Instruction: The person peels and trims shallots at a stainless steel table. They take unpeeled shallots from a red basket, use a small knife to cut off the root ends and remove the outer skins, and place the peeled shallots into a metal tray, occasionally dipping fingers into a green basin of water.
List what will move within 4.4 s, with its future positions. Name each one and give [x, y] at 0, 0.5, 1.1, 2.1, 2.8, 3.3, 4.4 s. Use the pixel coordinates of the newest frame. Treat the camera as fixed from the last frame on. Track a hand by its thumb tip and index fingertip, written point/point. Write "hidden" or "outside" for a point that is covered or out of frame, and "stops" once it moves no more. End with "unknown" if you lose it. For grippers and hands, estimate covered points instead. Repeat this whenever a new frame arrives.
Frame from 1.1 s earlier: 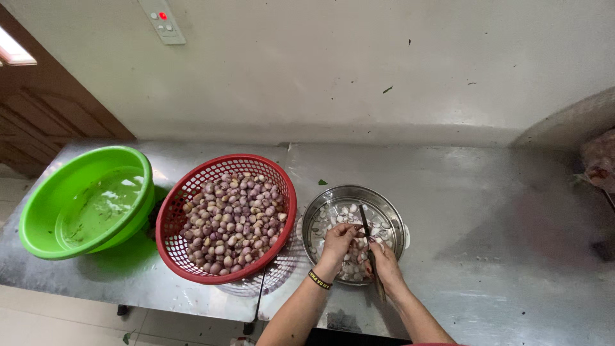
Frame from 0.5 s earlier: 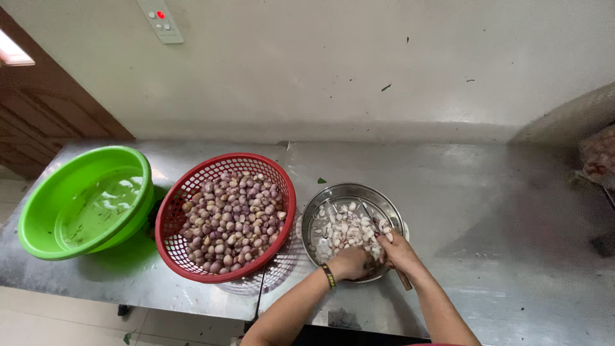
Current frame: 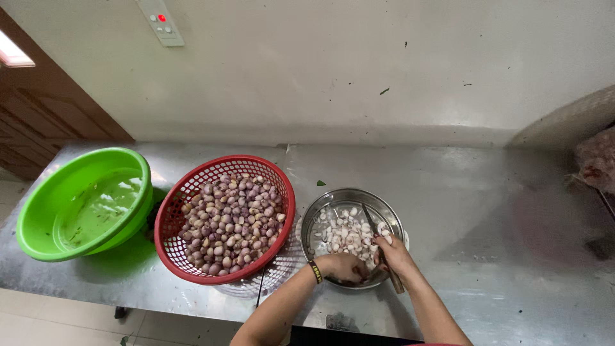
small knife with wooden handle: [381, 249] [383, 251] [372, 259] stops
small purple shallot: hidden [354, 233] [358, 230] [362, 238] [359, 237] [360, 236] [363, 242]
left hand: [361, 283]/[366, 280] [356, 234]/[362, 229] [355, 228]/[360, 219] [360, 240]/[351, 215] [360, 237]/[353, 215] [360, 234]/[354, 212] [361, 239]/[366, 236]
right hand: [377, 238]/[374, 244] [382, 241]/[376, 248] [366, 246]/[362, 250] [370, 251]/[370, 237] [368, 247]/[365, 240] [368, 244]/[365, 236] [369, 250]/[366, 234]

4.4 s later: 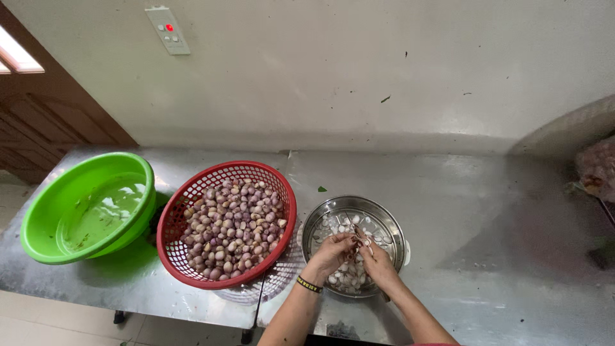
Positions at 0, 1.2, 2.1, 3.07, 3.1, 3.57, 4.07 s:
small knife with wooden handle: [367, 255] [363, 250] [362, 255] [363, 255] [362, 253] [355, 244] [366, 251]
small purple shallot: [356, 239] [353, 236] [349, 240] [348, 235] [348, 234] [343, 232] hidden
left hand: [354, 237]/[359, 234] [352, 232]/[356, 232] [350, 234]/[353, 231] [350, 228]/[354, 229] [350, 227]/[354, 229] [347, 226]/[351, 227] [225, 218]/[225, 215]
right hand: [362, 248]/[359, 233] [356, 239]/[355, 229] [357, 247]/[354, 256] [362, 240]/[357, 259] [361, 239]/[357, 258] [352, 232]/[350, 246] [364, 238]/[361, 251]

